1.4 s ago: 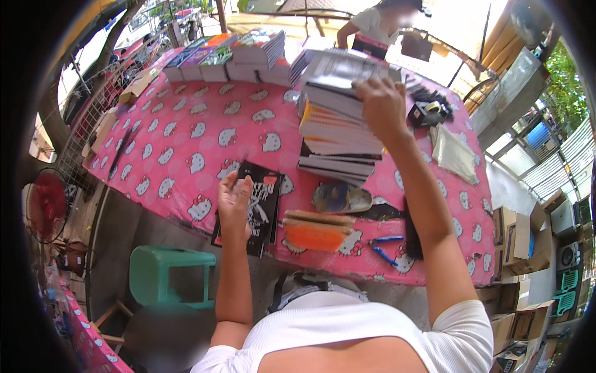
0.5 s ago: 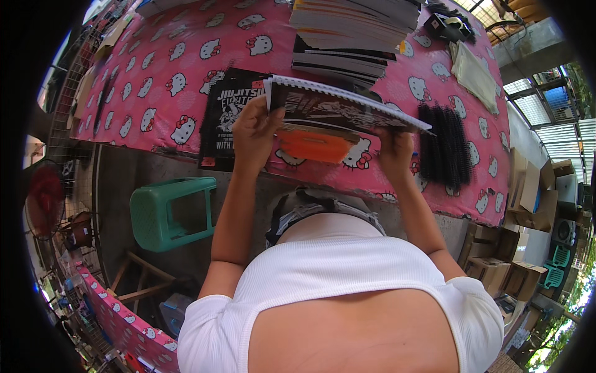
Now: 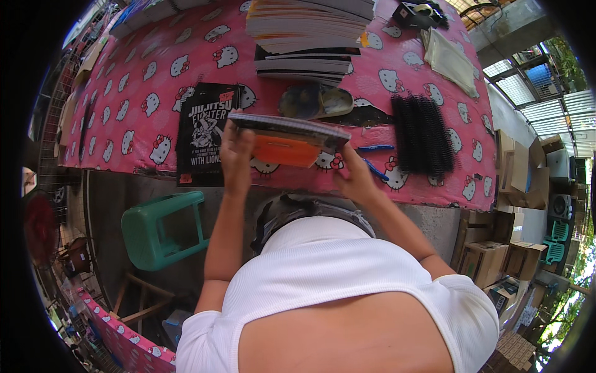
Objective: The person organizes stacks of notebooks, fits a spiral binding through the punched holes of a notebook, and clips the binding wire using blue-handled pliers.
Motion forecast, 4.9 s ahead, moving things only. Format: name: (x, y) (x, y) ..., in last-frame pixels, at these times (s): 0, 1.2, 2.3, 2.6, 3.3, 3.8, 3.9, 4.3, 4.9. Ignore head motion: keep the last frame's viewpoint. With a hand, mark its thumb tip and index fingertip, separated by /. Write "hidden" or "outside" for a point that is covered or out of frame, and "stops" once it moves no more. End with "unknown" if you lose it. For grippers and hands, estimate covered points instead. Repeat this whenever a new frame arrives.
black Jiujitsu notebook: (289, 129) (273, 125) (283, 128) (280, 129) (283, 134) (303, 132) (303, 130) (299, 130) (288, 127)
blue and gray slipper: (315, 103) (315, 103) (315, 103) (315, 103) (403, 92) (369, 99) (328, 102) (308, 96) (294, 81)
black spiral binding coil: hidden (347, 130) (355, 132) (355, 131) (356, 137) (346, 131) (334, 128) (312, 121) (292, 113)
left hand: (249, 133)/(235, 112) (335, 139)/(334, 130) (330, 141)/(321, 130) (330, 139)/(321, 128) (328, 139)/(313, 125) (301, 129)/(285, 109) (295, 130)/(277, 113) (280, 123)/(262, 110) (250, 115)/(239, 98)
right hand: (339, 156)/(342, 129) (352, 140)/(348, 132) (352, 143)/(354, 132) (355, 133)/(357, 127) (363, 115)/(355, 93) (351, 117)/(343, 94) (345, 114)/(336, 91) (328, 104)/(321, 82) (300, 101)/(293, 75)

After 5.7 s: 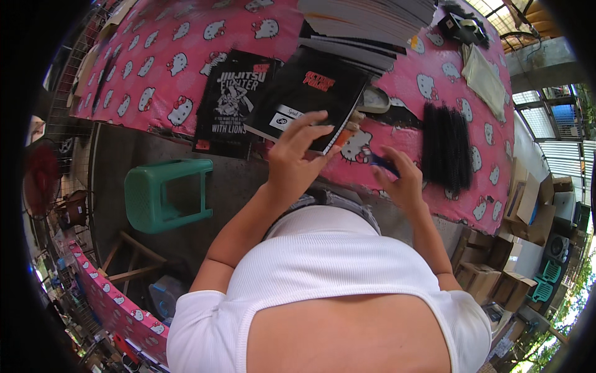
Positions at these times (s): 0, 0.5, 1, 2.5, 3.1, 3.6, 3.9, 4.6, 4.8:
black Jiujitsu notebook: (307, 99) (309, 102) (205, 107) (236, 98) stops
black Jiujitsu notebook: hidden hidden outside (316, 111) (307, 101) (304, 104) (305, 116) (310, 106) (309, 104)
blue-handled pliers: (381, 162) (359, 184) (390, 161) stops
black spiral binding coil: (348, 116) (353, 119) (205, 107) hidden hidden hidden hidden hidden hidden
black spiral binding coil: hidden hidden hidden (420, 121) (394, 127) (382, 122) (380, 141) (391, 127) (387, 125)
left hand: (334, 146)/(330, 134) (329, 141)/(330, 138) (184, 51)/(171, 63) (278, 100)/(249, 72) (368, 126)/(375, 104) (362, 132)/(362, 121) (353, 144)/(357, 136) (367, 125)/(362, 111) (368, 125)/(361, 113)
right hand: (376, 169)/(384, 150) (363, 167)/(358, 165) (409, 83)/(423, 65) (413, 120)/(421, 107) (398, 135)/(399, 114) (392, 136)/(390, 118) (381, 146)/(374, 131) (387, 132)/(388, 119) (384, 135)/(386, 122)

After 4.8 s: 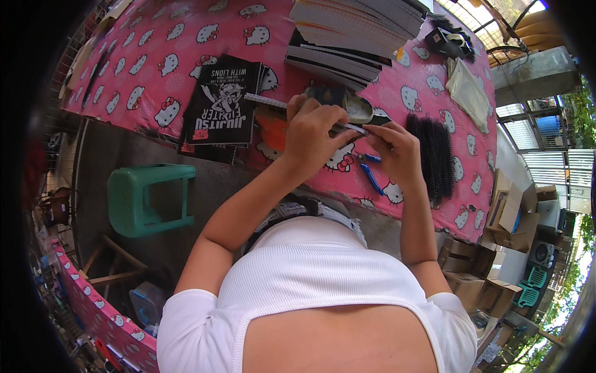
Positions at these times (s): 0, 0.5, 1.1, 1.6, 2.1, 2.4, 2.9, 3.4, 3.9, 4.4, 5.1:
black Jiujitsu notebook: (293, 112) (295, 113) (291, 121) (309, 118) (311, 116) (309, 123) (315, 119) (314, 114) (323, 117) (271, 117) (262, 88)
blue-handled pliers: (368, 168) (368, 168) (368, 168) (368, 168) (368, 168) (368, 168) (368, 168) (368, 168) (368, 168) (370, 172) (347, 157)
blue and gray slipper: (342, 104) (342, 104) (338, 103) (350, 109) (353, 110) (382, 97) (355, 88) (309, 81) (336, 103) stops
black spiral binding coil: (369, 133) (362, 131) (364, 149) (368, 140) (373, 137) (365, 133) (350, 126) (317, 113) (328, 112) (314, 122) (264, 82)
left hand: (350, 133)/(344, 120) (347, 135)/(343, 122) (341, 147)/(343, 130) (337, 135)/(328, 119) (338, 130)/(326, 105) (315, 124)/(302, 98) (291, 111)/(278, 88) (271, 100)/(263, 81) (272, 92)/(268, 84) (302, 150)/(303, 138) (242, 105)/(227, 111)
right hand: (366, 143)/(368, 130) (363, 136)/(366, 126) (370, 118)/(369, 104) (367, 118)/(375, 105) (367, 121)/(366, 99) (363, 119)/(358, 92) (343, 105)/(336, 79) (330, 96)/(320, 66) (354, 130)/(355, 113) (361, 179)/(369, 160) (349, 164)/(351, 155)

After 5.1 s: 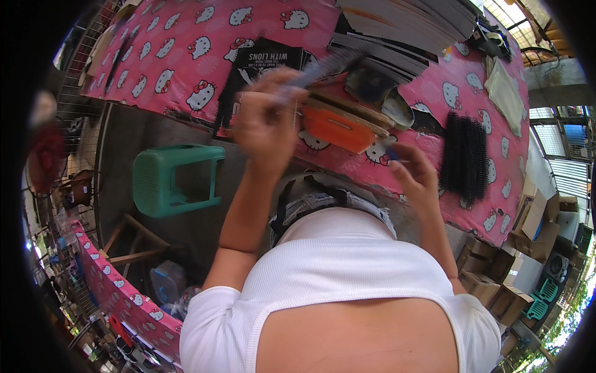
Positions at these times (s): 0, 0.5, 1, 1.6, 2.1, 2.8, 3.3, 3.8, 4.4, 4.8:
black Jiujitsu notebook: (312, 76) (253, 95) stops
black Jiujitsu notebook: outside outside (343, 75) (357, 116) (376, 118) (344, 108) (352, 104) (334, 110) stops
blue-handled pliers: (393, 153) (415, 172) stops
black spiral binding coil: hidden hidden hidden hidden (449, 145) (417, 128) hidden hidden hidden hidden
left hand: (291, 93)/(275, 99) (230, 89)/(209, 83) (304, 48)/(315, 43) (323, 95)/(299, 57) (367, 115)/(345, 63) (403, 138)/(398, 126) (412, 132)/(402, 120) (414, 127)/(403, 114) (415, 123)/(405, 110) (407, 125)/(403, 109)
right hand: (394, 160)/(395, 150) (441, 29)/(458, 15) (391, 114)/(385, 89) (379, 147)/(394, 127) (452, 121)/(461, 121) (421, 140)/(421, 129) (406, 124)/(402, 120) (393, 117)/(390, 113) (403, 115)/(402, 111) (417, 119)/(421, 113)

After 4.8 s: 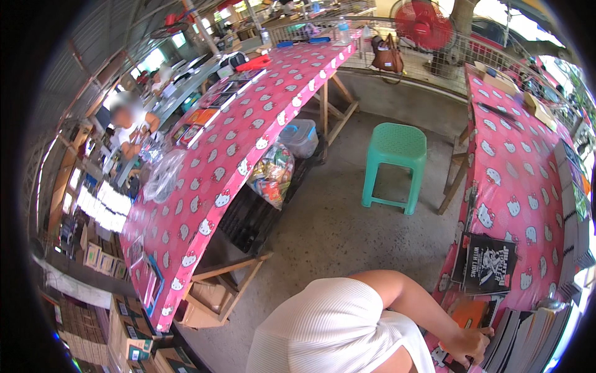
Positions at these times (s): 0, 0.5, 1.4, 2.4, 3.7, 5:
black Jiujitsu notebook: (486, 322) (484, 322) (484, 322) (473, 345) (482, 337) (479, 349)
blue and gray slipper: hidden hidden hidden (478, 372) (493, 346) (465, 370)
black spiral binding coil: hidden hidden hidden hidden (481, 340) (476, 354)
left hand: (462, 369)/(471, 365) (463, 370)/(468, 362) (459, 368)/(465, 363) (459, 362)/(481, 350) (490, 305)/(500, 302) (488, 305)/(493, 306)
right hand: outside (460, 369)/outside (474, 352)/(483, 350) (482, 348)/(487, 343) (479, 346)/(495, 336) (476, 303)/(504, 317)

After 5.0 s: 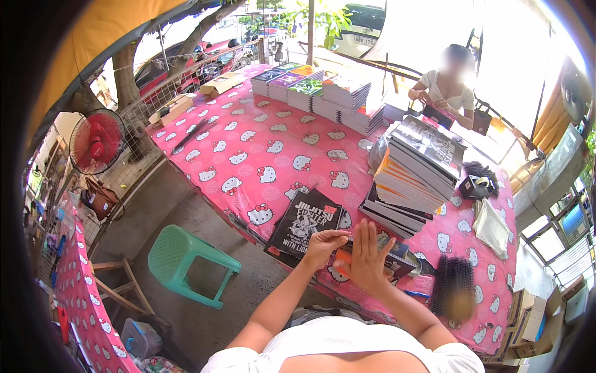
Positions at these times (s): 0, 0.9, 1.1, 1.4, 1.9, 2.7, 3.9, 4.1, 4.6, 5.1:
black Jiujitsu notebook: (386, 256) (348, 249) (364, 255) (351, 255) (365, 203) (360, 252) (367, 218) (323, 222) (315, 220) (315, 220)
black Jiujitsu notebook: (428, 145) (428, 145) (428, 145) (428, 145) (428, 145) (428, 145) (428, 145) (428, 145) (428, 145) (382, 223)
blue-handled pliers: (416, 295) (416, 295) (416, 295) (403, 296) (411, 291) (408, 295) (432, 279) (412, 294) (443, 290) (443, 290)
black spiral binding coil: (391, 254) (350, 245) (372, 253) (359, 252) (375, 190) (390, 266) (375, 205) (330, 220) hidden hidden
left hand: (343, 239)/(346, 233) (321, 233)/(327, 230) (321, 231)/(326, 227) (326, 228)/(329, 225) (329, 212)/(315, 207) (366, 291)/(377, 280) (344, 200)/(342, 189) (312, 168)/(313, 159) (327, 204)/(328, 198) (357, 200)/(359, 192)
right hand: (336, 258)/(361, 227) (358, 256)/(372, 238) (409, 269)/(421, 259) (395, 302)/(409, 286) (402, 298)/(411, 287) (398, 303)/(403, 292) (416, 281)/(430, 276) (401, 296)/(414, 288) (427, 180)/(438, 166) (397, 261)/(400, 244)

